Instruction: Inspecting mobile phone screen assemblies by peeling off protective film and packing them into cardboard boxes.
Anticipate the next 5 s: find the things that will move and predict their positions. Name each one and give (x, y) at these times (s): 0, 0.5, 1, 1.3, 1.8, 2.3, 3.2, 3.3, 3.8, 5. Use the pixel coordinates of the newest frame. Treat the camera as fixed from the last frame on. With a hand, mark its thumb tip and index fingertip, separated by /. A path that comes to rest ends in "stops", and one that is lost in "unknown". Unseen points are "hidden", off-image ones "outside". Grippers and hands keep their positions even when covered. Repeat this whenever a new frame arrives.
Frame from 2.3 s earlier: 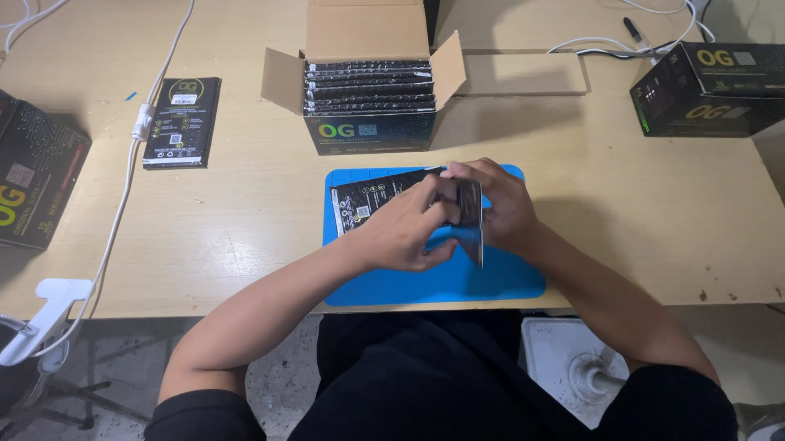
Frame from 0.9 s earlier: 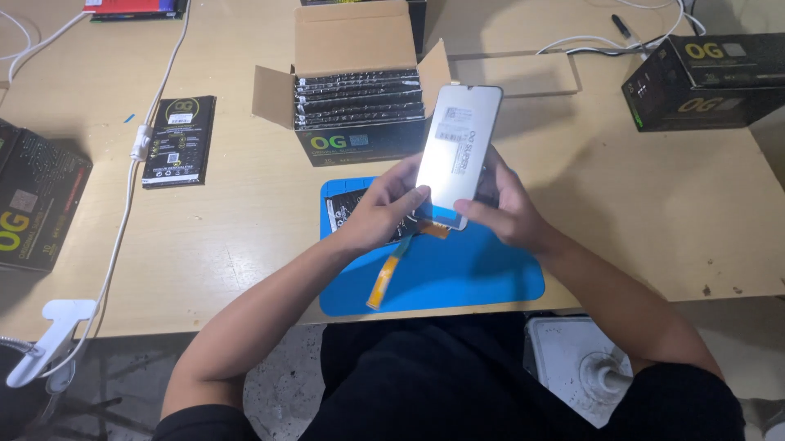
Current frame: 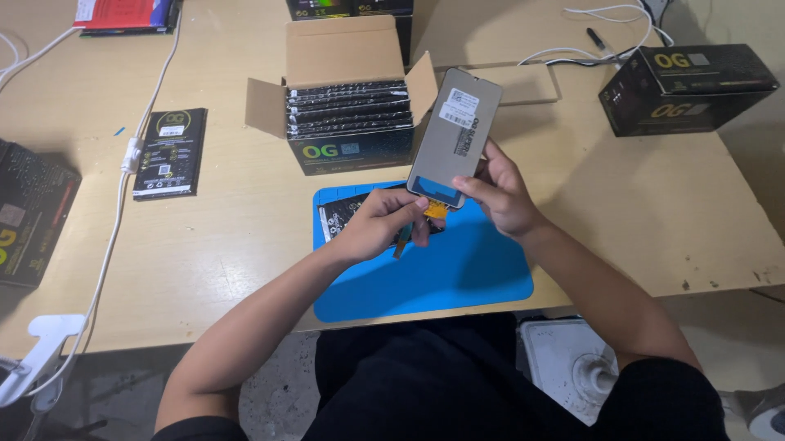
phone screen assembly with orange flex cable: (455, 137) (452, 141) (516, 112) (590, 87) (518, 107) (492, 120) (446, 141) hidden hidden hidden
black OG screen sleeve: (362, 217) (362, 217) (362, 217) (362, 217) (386, 209) (381, 212) (389, 178) (386, 176) (413, 165) hidden
left hand: (427, 203)/(438, 229) (442, 222)/(438, 213) (413, 185)/(428, 176) (418, 201)/(427, 170) (415, 225)/(402, 158) (412, 247)/(396, 167) (429, 197)/(386, 127) (425, 194)/(383, 125) (390, 171)/(389, 141) (386, 173)/(357, 119)
right hand: (457, 177)/(455, 137) (447, 182)/(451, 148) (524, 122)/(573, 86) (595, 106)/(653, 68) (522, 121)/(587, 82) (493, 134)/(559, 83) (456, 179)/(488, 128) (440, 195)/(448, 148) (464, 170)/(472, 140) (445, 187)/(450, 143)

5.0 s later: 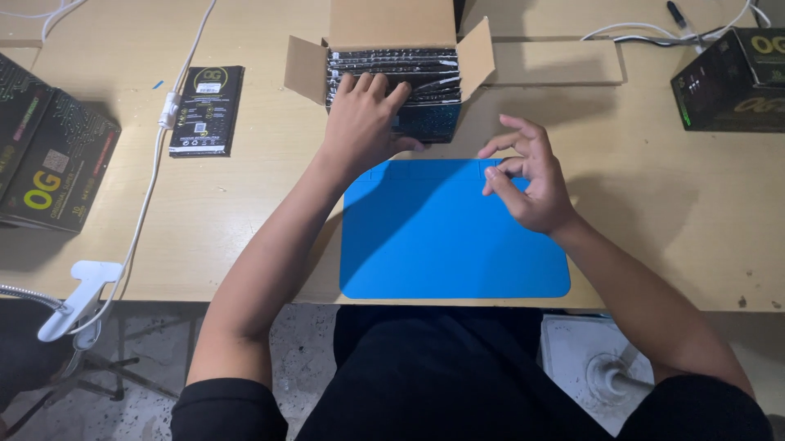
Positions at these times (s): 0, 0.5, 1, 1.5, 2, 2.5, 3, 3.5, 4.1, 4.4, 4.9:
black OG cardboard box: (395, 98) (392, 97) (447, 144) (456, 171) stops
left hand: (425, 148)/(401, 87) (405, 141)/(404, 98) (468, 192)/(467, 152) (482, 228)/(477, 196) (494, 231)/(469, 194) (485, 227)/(467, 160) (486, 219)/(475, 158) (493, 232)/(475, 180) (489, 235)/(474, 182) (354, 109)/(366, 93) (413, 143)/(405, 116)
right hand: (490, 169)/(502, 122) (501, 162)/(513, 111) (563, 110)/(546, 89) (545, 126)/(515, 113) (541, 125)/(512, 120) (541, 125)/(507, 126) (536, 126)/(503, 119) (538, 127)/(505, 120) (497, 165)/(498, 129) (502, 161)/(505, 133) (499, 165)/(504, 136)

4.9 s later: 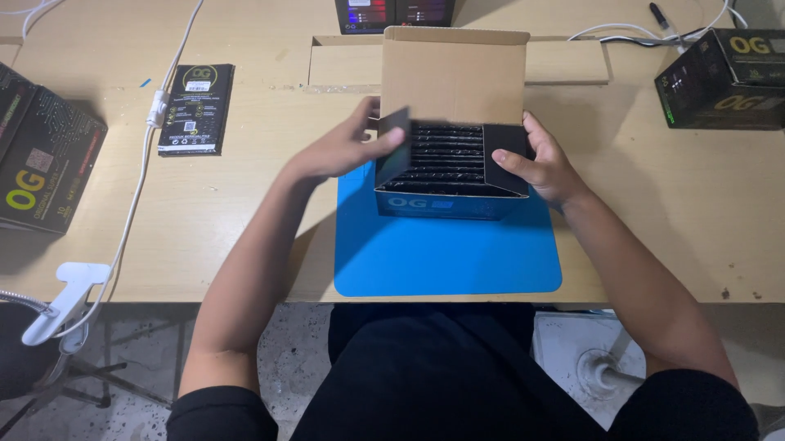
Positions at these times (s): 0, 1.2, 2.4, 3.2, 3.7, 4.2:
black OG cardboard box: (450, 168) (453, 167) (453, 159) (451, 163) (473, 168) (607, 182)
left hand: (407, 139)/(398, 114) (425, 197)/(436, 145) (425, 199)/(432, 157) (403, 183)/(400, 137) (427, 227)/(428, 142) (558, 240)/(568, 145)
right hand: (491, 161)/(496, 133) (485, 190)/(495, 174) (481, 191)/(492, 191) (485, 200)/(496, 190) (445, 253)/(467, 211) (543, 235)/(590, 202)

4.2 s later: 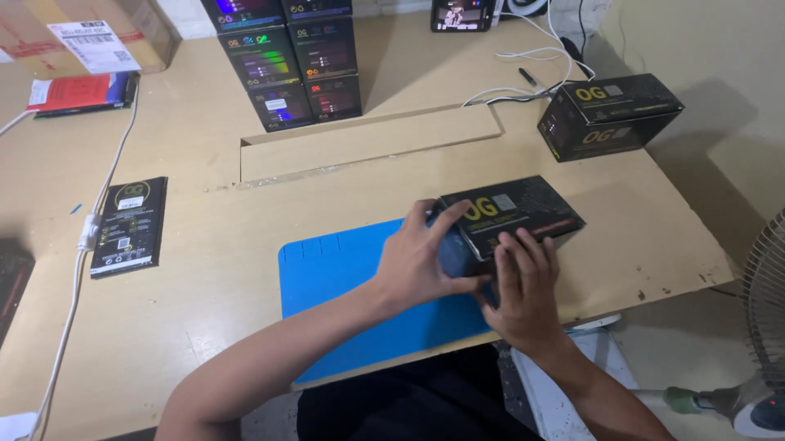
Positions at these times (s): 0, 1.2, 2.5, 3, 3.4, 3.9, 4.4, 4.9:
black OG cardboard box: (505, 225) (643, 163) (627, 130) (608, 126) stops
black OG cardboard box: hidden hidden hidden hidden outside outside outside (375, 84)
left hand: (479, 285)/(464, 203) (440, 273)/(444, 229) (436, 269)/(437, 234) (424, 267)/(425, 232) (411, 259)/(412, 228) (401, 252)/(410, 223) (403, 253)/(411, 226) (341, 217)/(347, 165)
right hand: (471, 280)/(494, 247) (597, 204)/(623, 165) (577, 159)/(602, 118) (460, 196)/(459, 163) (351, 76)/outside outside outside (365, 191)/(450, 130)

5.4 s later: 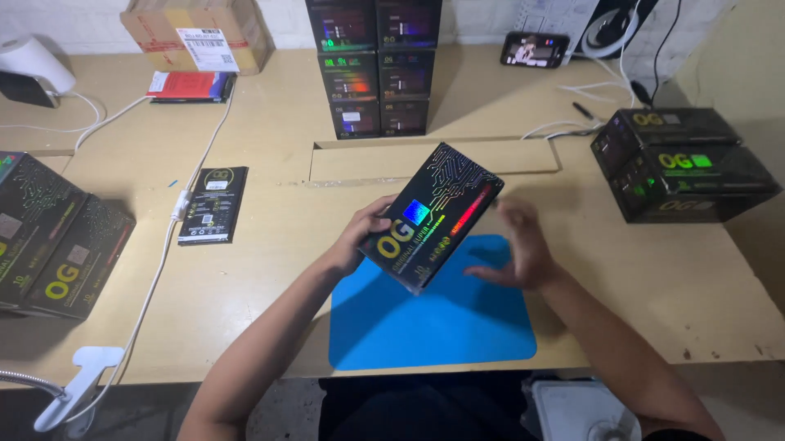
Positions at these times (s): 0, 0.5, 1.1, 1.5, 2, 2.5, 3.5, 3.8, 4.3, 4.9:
black OG cardboard box: (430, 217) (430, 257) (422, 241) (415, 240) (413, 241) (414, 239) (417, 242) stops
left hand: (390, 224)/(411, 194) (372, 202)/(394, 225) (351, 188)/(384, 206) (349, 197)/(355, 188) (457, 311)/(432, 264) (459, 301)/(431, 265) (444, 318)/(438, 284) (431, 298)/(432, 266) (368, 250)/(354, 253) (441, 285)/(429, 192)
right hand: (469, 263)/(503, 209) (481, 292)/(491, 193) (458, 275)/(463, 206) (462, 279)/(461, 207) (428, 238)/(410, 212) (433, 266)/(403, 226) (410, 181)/(413, 142) (434, 224)/(416, 179) (476, 247)/(469, 194) (475, 247)/(472, 213)

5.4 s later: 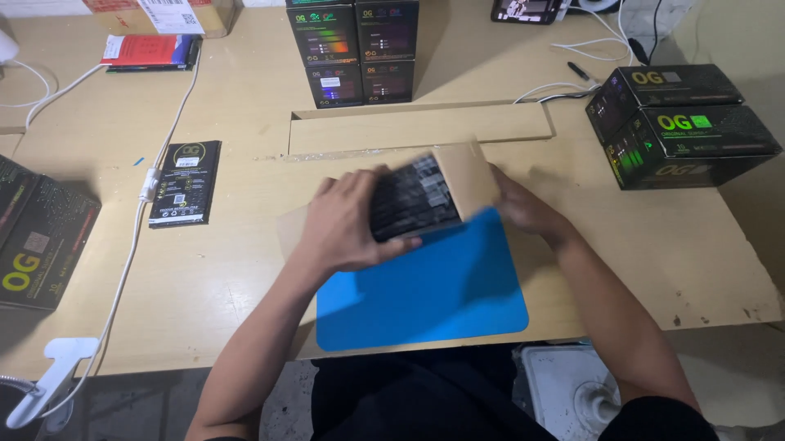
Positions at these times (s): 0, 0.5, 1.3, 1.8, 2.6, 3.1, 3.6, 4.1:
black OG cardboard box: (415, 202) (345, 164) (364, 167) (421, 166) (529, 103) (473, 132) (444, 147) (480, 145)
stack of black packaged screens: (408, 198) hidden hidden (364, 200) (356, 160) (354, 176) stops
left hand: (413, 247)/(386, 168) (278, 161)/(352, 140) (304, 172)/(373, 168) (330, 172)/(385, 168) (338, 154)/(360, 152) (355, 151)/(359, 165) (362, 158)/(357, 174) (360, 160)/(361, 171)
right hand: (483, 195)/(465, 157) (411, 227)/(397, 138) (396, 184)/(406, 131) (467, 183)/(461, 135) (596, 133)/(553, 95) (476, 186)/(447, 190) (464, 179)/(469, 141) (509, 161)/(508, 142)

